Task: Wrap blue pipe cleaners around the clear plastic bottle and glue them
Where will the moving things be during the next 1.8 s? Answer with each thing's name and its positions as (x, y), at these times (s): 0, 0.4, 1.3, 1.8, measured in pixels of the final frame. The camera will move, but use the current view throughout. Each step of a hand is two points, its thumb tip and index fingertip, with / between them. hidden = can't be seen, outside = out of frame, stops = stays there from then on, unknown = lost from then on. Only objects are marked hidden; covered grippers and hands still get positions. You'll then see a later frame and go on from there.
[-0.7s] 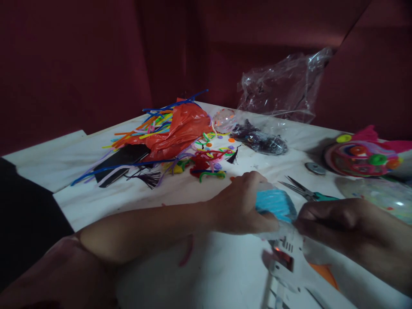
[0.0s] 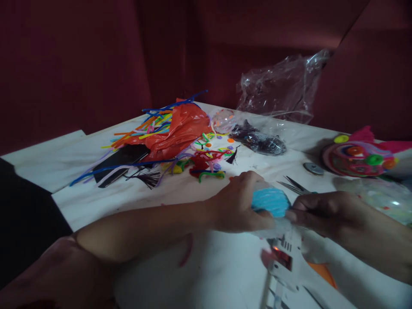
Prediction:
clear plastic bottle wrapped in blue pipe cleaners: (269, 208) (265, 207) (259, 208) (257, 208)
left hand: (271, 220)/(266, 186) (266, 214)/(261, 182) (279, 211)/(264, 184) (270, 215)/(260, 177)
right hand: (283, 211)/(295, 232) (277, 207)/(287, 219) unknown

